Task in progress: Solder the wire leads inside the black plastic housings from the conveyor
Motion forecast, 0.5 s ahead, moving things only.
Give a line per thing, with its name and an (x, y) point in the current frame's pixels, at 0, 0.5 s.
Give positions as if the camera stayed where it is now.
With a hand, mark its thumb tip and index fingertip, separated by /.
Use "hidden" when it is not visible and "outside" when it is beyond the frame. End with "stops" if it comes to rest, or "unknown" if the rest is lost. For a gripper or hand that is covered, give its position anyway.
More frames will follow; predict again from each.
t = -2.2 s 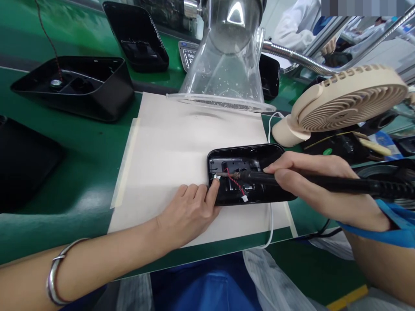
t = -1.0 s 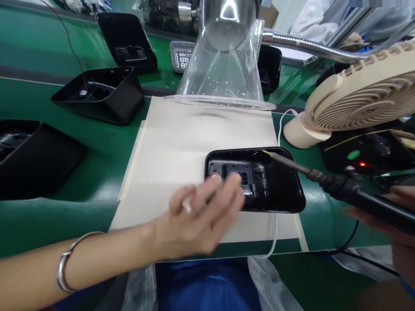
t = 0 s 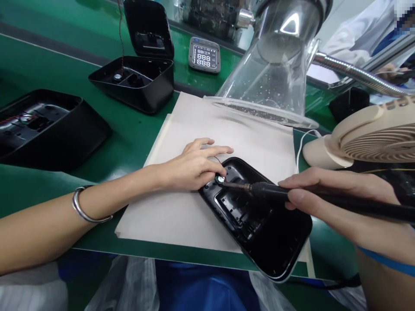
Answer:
right hand: (286, 190)/(279, 196) (280, 181)/(279, 196)

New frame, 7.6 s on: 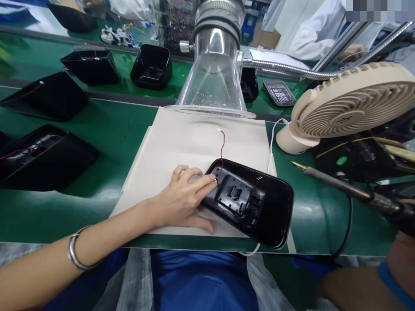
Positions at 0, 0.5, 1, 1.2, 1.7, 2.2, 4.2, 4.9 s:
black soldering iron: hidden hidden (291, 225) (276, 218) (267, 199) (263, 192) hidden (251, 182)
black plastic housing: (248, 202) (245, 203) (246, 202) (243, 199) (245, 192) (245, 192) (239, 191) (224, 207)
left hand: (213, 231)/(215, 184) (209, 220)/(203, 182) (213, 224)/(210, 186) (215, 211)/(210, 184) (206, 210)/(210, 187) (203, 213)/(209, 187) (197, 183)/(211, 180) (186, 176)/(205, 182)

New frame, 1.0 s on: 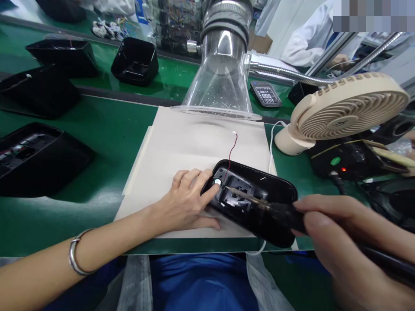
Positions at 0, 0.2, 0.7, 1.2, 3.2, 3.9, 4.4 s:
black soldering iron: (308, 223) (294, 217) (282, 199) (277, 192) hidden (263, 182) (260, 181)
black plastic housing: (253, 202) (250, 199) (250, 192) (251, 192) (247, 191) (233, 207) (232, 209)
left hand: (220, 225)/(216, 186) (222, 212)/(216, 185) (212, 211)/(215, 188) (208, 214)/(214, 188) (203, 184)/(216, 181) (192, 177)/(210, 183) (191, 176)/(210, 184)
right hand: (310, 213)/(299, 213) (267, 191)/(261, 206) (257, 180)/(250, 193) (255, 176)/(249, 189) unknown

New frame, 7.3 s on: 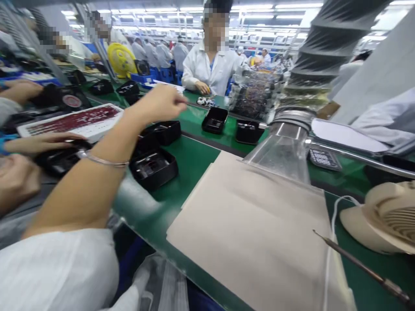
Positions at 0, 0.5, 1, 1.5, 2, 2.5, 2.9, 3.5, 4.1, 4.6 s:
black soldering iron: hidden hidden hidden (350, 285) (347, 281) (347, 275) (350, 278) (347, 264) (334, 252) (333, 248)
black plastic housing: (154, 167) (154, 167) (294, 269) (303, 271) (300, 268) (302, 267) (304, 270) (299, 268) (294, 272) (295, 274)
left hand: (183, 110)/(185, 110) (148, 187)/(150, 185) (260, 292)/(267, 276) (269, 288)/(258, 247) (268, 291)/(257, 245) (268, 288)/(257, 243) (269, 308)/(257, 244) (247, 231)/(262, 228) (245, 222)/(267, 220) (245, 221)/(263, 221)

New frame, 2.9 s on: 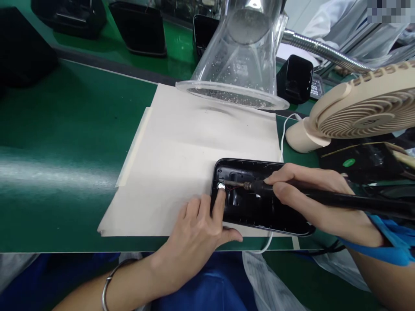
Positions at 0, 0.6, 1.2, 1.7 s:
black soldering iron: (308, 194) (307, 184) (295, 176) (293, 172)
black plastic housing: (263, 196) (262, 196) (255, 200) (255, 200)
left hand: (237, 234)/(220, 191) (208, 184)/(223, 174) (204, 176)/(227, 164) (204, 175)/(223, 167)
right hand: (276, 183)/(276, 198) (300, 173)/(295, 185) (270, 168)/(268, 182) (271, 164)/(272, 179)

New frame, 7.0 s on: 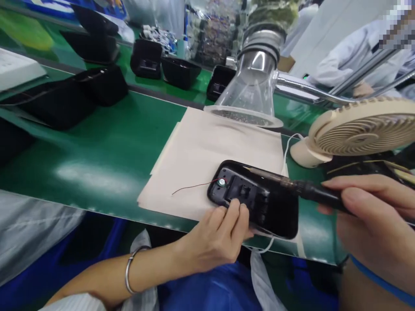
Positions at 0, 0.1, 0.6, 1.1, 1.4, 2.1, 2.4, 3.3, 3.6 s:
black soldering iron: hidden (324, 194) (301, 179) (291, 178) (287, 176) (287, 174) (290, 176) (294, 186) (287, 178)
black plastic housing: (254, 199) (259, 200) (258, 199) (258, 199) (259, 199) (260, 199) (259, 200) (260, 207) (256, 211)
left hand: (247, 231)/(242, 205) (256, 240)/(235, 193) (246, 226)/(225, 183) (247, 223)/(225, 182) (245, 223)/(225, 182) (244, 223)/(225, 182) (244, 224)/(225, 182) (219, 173)/(226, 181) (219, 170)/(228, 181)

